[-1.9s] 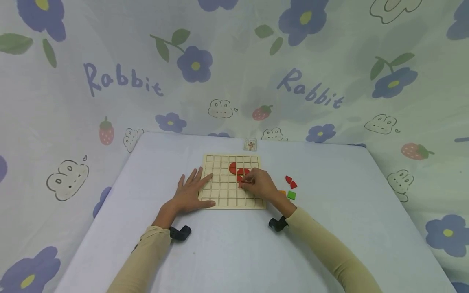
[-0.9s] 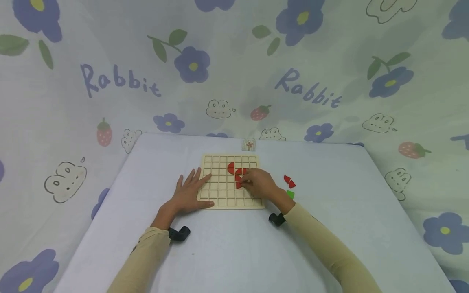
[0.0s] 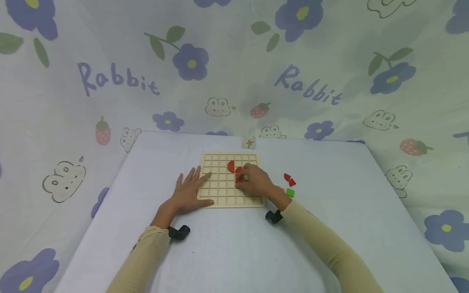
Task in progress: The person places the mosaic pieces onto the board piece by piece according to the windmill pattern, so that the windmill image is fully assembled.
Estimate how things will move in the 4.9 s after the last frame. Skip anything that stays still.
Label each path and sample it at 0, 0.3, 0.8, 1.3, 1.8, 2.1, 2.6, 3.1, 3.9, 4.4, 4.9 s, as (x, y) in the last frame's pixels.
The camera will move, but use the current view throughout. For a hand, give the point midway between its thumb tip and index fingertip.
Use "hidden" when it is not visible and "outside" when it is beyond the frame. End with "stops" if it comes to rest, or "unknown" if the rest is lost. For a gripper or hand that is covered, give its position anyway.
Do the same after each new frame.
red quarter-circle piece: (287, 177) (287, 177) (287, 177) (288, 177) (288, 177) (289, 176) (283, 174) (263, 169) (246, 163) (240, 162) (232, 172)
right hand: (232, 185) (235, 182) (246, 180) (271, 181) (282, 180) (281, 179) (273, 178) (253, 170) (242, 164) (236, 162) (227, 172)

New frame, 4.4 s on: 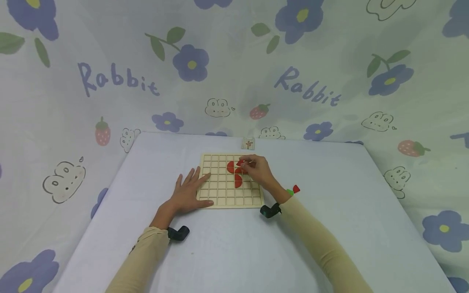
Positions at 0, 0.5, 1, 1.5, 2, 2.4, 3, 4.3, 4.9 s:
red quarter-circle piece: (240, 163) (232, 173) (231, 176) stops
right hand: (236, 163) (227, 173) (224, 175) (223, 178) (224, 177) (226, 177) (223, 178) (226, 176) (262, 174)

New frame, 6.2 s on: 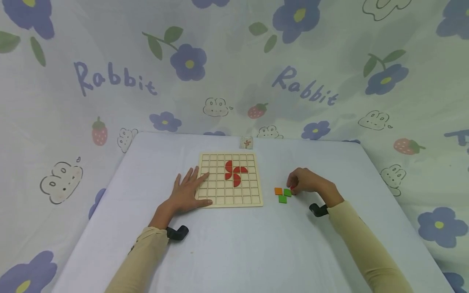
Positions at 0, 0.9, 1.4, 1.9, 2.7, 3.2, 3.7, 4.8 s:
red quarter-circle piece: (293, 190) (291, 186) (273, 166) (254, 159) (222, 172) (219, 174) stops
right hand: (288, 192) (289, 192) (267, 168) (249, 160) (217, 173) (213, 174) (212, 177) (222, 176)

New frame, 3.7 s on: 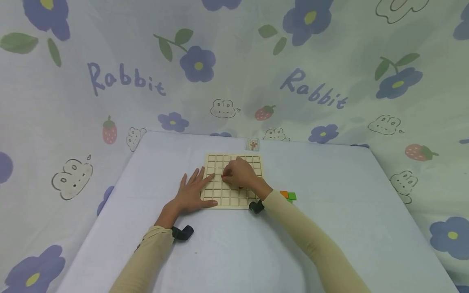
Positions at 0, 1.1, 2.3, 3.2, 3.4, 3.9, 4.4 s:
green square piece: (292, 196) (292, 196) (292, 195) (283, 186) (273, 185) (244, 183) (234, 183)
right hand: (218, 178) (228, 177) (285, 195) (281, 190) (270, 189) (240, 185) (230, 187)

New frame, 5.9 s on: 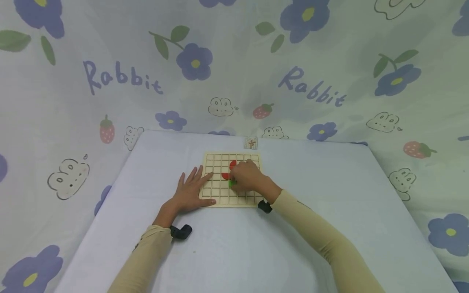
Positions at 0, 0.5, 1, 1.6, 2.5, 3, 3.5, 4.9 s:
orange square piece: hidden hidden hidden (279, 194) (266, 189) (237, 189) (234, 191) (232, 192)
right hand: (229, 187) (227, 188) (238, 182) (272, 193) (262, 191) (231, 191) (227, 196) (255, 199)

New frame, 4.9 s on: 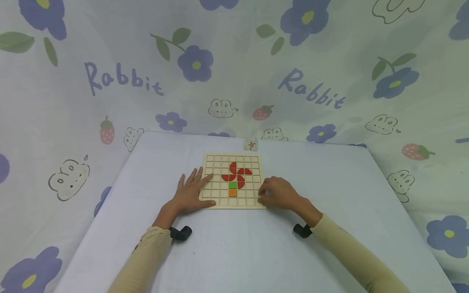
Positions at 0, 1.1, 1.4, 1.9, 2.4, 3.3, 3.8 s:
green square piece: hidden (280, 202) (259, 200) (238, 200) (234, 200) stops
right hand: (255, 200) (275, 208) (254, 206) (232, 206) (230, 207) (229, 207) (225, 200)

